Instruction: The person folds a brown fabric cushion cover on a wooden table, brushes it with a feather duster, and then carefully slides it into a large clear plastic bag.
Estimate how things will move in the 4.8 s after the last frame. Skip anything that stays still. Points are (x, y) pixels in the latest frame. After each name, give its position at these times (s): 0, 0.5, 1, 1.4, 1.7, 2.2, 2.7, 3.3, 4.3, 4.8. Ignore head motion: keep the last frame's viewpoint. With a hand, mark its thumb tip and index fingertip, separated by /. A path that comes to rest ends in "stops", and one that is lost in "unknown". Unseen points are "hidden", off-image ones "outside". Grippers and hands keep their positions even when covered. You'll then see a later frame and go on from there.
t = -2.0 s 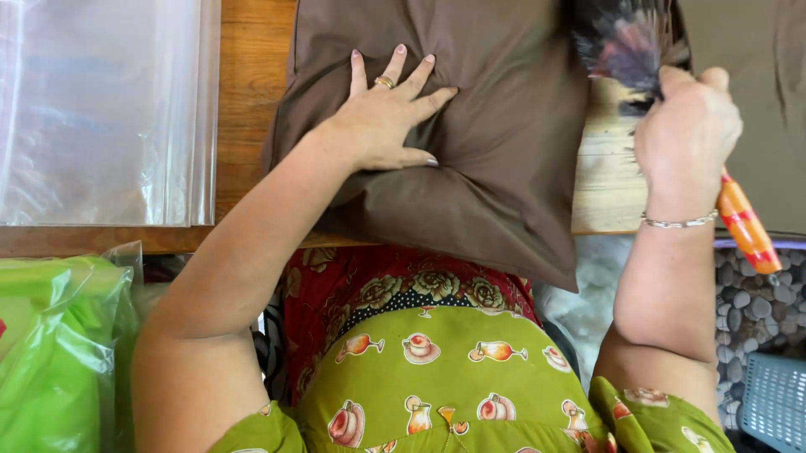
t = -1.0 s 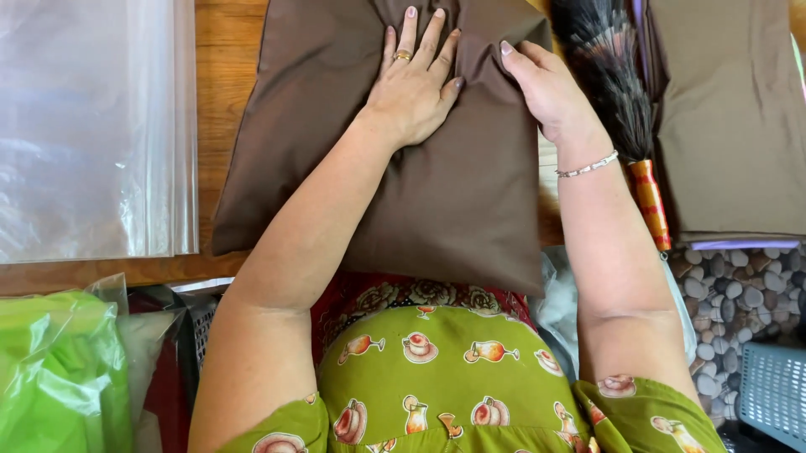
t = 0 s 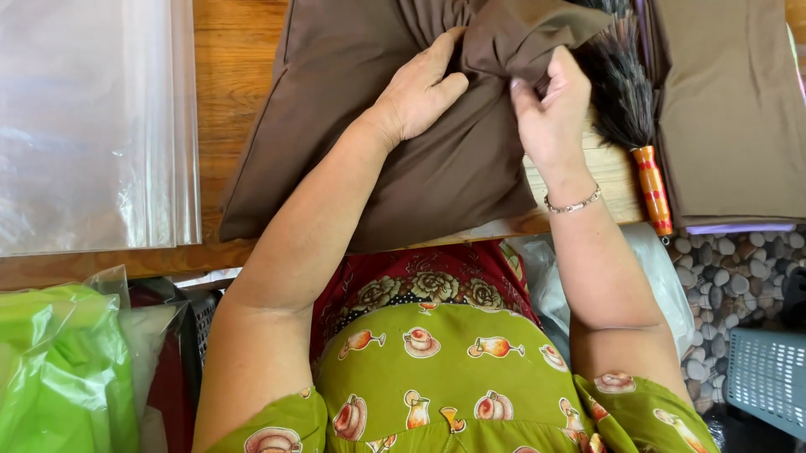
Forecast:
brown fabric cushion: (403, 101) (402, 110) (418, 98) (426, 94) (429, 96) (467, 103) (493, 92) (462, 98) (398, 104) (423, 85)
left hand: (459, 75)/(463, 28) (485, 100)/(421, 112) (457, 127)/(472, 97) (453, 136)/(493, 125) (458, 137)/(496, 69) (497, 151)/(514, 78) (492, 127)/(480, 55) (406, 93)/(444, 66) (461, 165)/(431, 69) (436, 130)/(384, 57)
right hand: (519, 79)/(517, 65) (547, 132)/(550, 178) (480, 149)/(511, 133) (522, 127)/(517, 110) (505, 119)/(504, 93) (556, 112)/(549, 93) (635, 72)/(642, 51) (510, 138)/(521, 108) (515, 74)/(524, 60) (619, 129)/(636, 115)

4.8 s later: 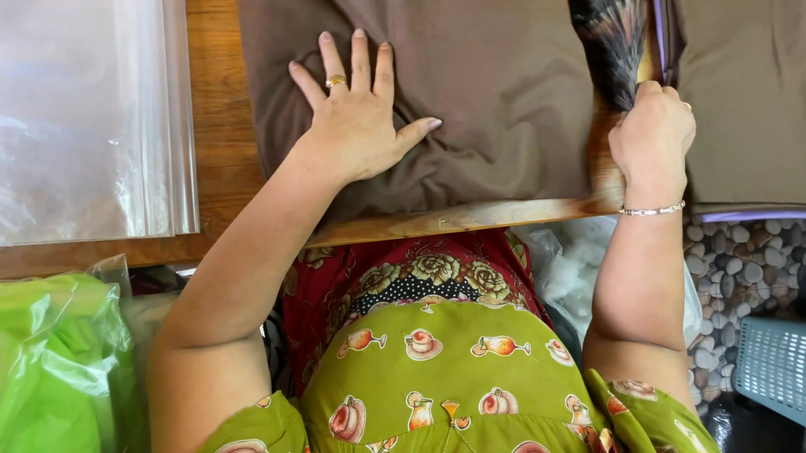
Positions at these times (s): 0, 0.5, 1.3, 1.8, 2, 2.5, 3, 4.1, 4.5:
brown fabric cushion: (422, 69) (436, 69) (433, 67) (436, 72) (443, 67) (443, 66) (441, 71) (479, 22) (463, 109)
feather duster with orange handle: (620, 63) (463, 112) (580, 50) (542, 70) (638, 46) (640, 79) (640, 79) (640, 79) (632, 55)
left hand: (435, 117)/(381, 41) (381, 90)/(363, 44) (394, 33)/outside (348, 52)/outside (384, 29)/outside (414, 58)/(400, 65) (408, 48)/(378, 26) (337, 29)/outside (342, 22)/(279, 8)
right hand: (629, 114)/(647, 99) (551, 149)/(527, 109) (607, 94)/(600, 53) (579, 128)/(571, 84) (643, 106)/(654, 59) (431, 186)/(430, 144) (502, 127)/(523, 123) (654, 31)/(645, 19) (635, 111)/(655, 106)

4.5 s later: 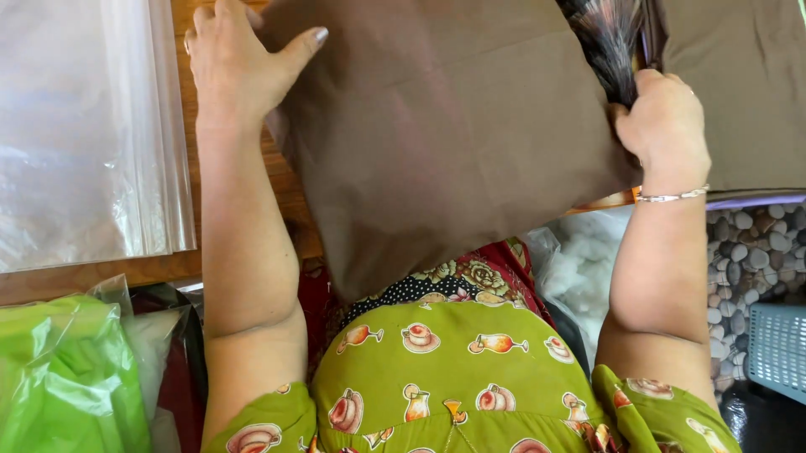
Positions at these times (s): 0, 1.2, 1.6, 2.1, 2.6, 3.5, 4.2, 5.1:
brown fabric cushion: (447, 113) hidden (455, 99) (463, 103) (475, 86) (452, 46) (433, 71) (443, 65)
feather duster with orange handle: (613, 50) (507, 65) (582, 41) (463, 53) (428, 126) (656, 74) outside (587, 13)
right hand: (621, 105)/(642, 99) (580, 102)/(544, 59) (616, 57)/(587, 22) (513, 83)/(486, 45) (518, 159)/(494, 121) (680, 125)/(676, 87) (658, 32)/outside (623, 88)/(609, 53)

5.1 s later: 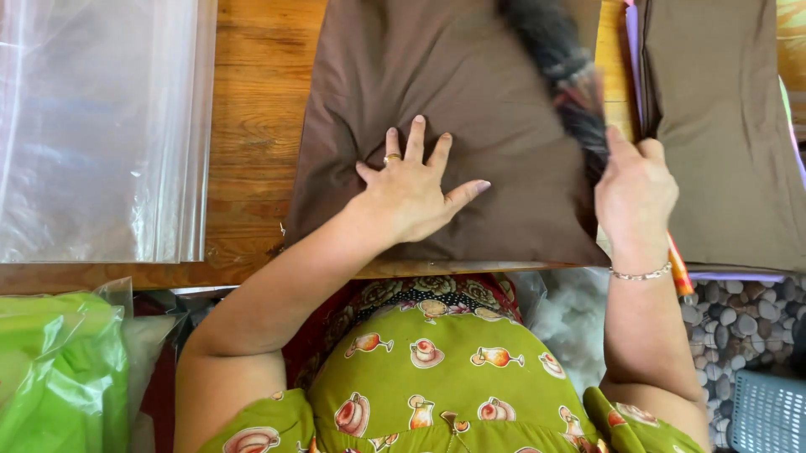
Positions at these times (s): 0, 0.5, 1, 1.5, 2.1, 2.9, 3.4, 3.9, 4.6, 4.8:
brown fabric cushion: (453, 126) (454, 128) (448, 125) (450, 150) (449, 152) (412, 155) (430, 147) (430, 151) (410, 145) (437, 130)
feather duster with orange handle: (582, 107) (602, 127) (580, 107) (520, 108) (612, 58) stops
left hand: (484, 180)/(443, 133) (430, 71)/(370, 29) (436, 105)/(398, 37) (440, 141)/(405, 108) (448, 102)/(427, 74) (440, 136)/(445, 91) (455, 130)/(445, 85) (461, 118)/(444, 81) (429, 110)/(431, 109) (449, 105)/(421, 72)
right hand: (615, 162)/(605, 130) (624, 183)/(616, 150) (617, 172)/(600, 137) (577, 161)/(557, 131) (570, 116)/(565, 104) (451, 143)/(431, 138) (483, 71)/(524, 67) (525, 75)/(522, 33) (475, 133)/(470, 119) (517, 91)/(564, 115)

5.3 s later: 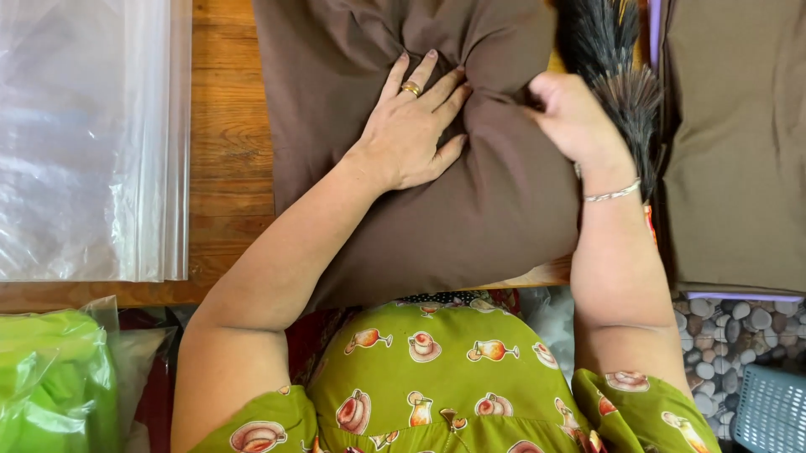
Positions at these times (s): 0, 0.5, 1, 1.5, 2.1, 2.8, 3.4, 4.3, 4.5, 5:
brown fabric cushion: (422, 138) (426, 143) (425, 140) (417, 146) (438, 149) (412, 157) (417, 155) (408, 157) (410, 155) (401, 162)
feather duster with orange handle: (632, 111) (632, 111) (632, 111) (632, 111) (639, 106) (642, 104) (587, 136) (520, 179) (450, 196) (600, 112)
left hand: (462, 139)/(466, 84) (451, 104)/(435, 67) (427, 100)/(430, 52) (424, 94)/(361, 32) (406, 120)/(387, 58) (430, 138)/(410, 60) (409, 116)/(388, 48) (433, 201)/(390, 134) (418, 225)/(397, 138) (433, 216)/(407, 137)
right hand: (514, 111)/(543, 110) (542, 119)/(556, 111) (474, 102)/(470, 70) (456, 124)/(467, 71) (545, 79)/(557, 68) (678, 137)/(669, 106) (629, 175)/(617, 132) (588, 226)/(569, 182) (534, 224)/(505, 190) (615, 135)/(633, 96)

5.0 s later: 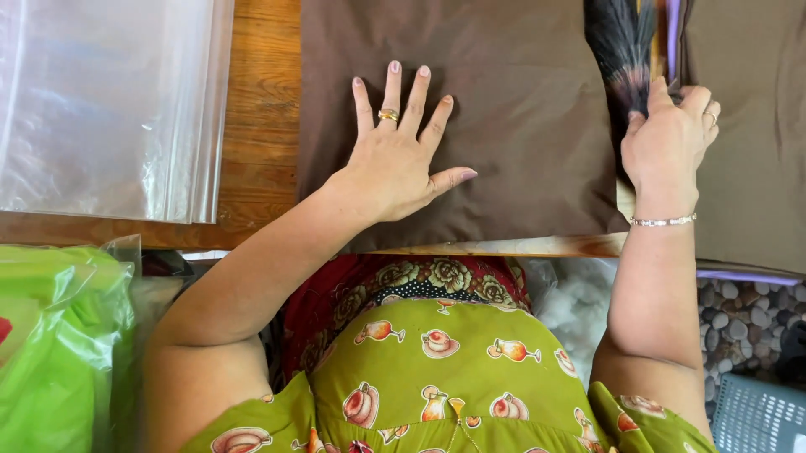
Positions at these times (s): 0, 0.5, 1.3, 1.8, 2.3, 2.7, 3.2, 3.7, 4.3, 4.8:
brown fabric cushion: (453, 107) (457, 102) (500, 95) (497, 104) stops
feather duster with orange handle: (630, 88) (660, 117) stops
clear plastic bag: (107, 101) (107, 101) (107, 101) (118, 86) (121, 88) (110, 91) (161, 75) (271, 22) (330, 66) (343, 73)
right hand: (637, 117)/(657, 80) (577, 124)/(561, 111) (502, 154)/(525, 97) (508, 195)/(509, 129) (386, 140)/(365, 80) (277, 39)/outside outside/(293, 12) outside (399, 67)/(413, 81) (397, 53)/(419, 78)

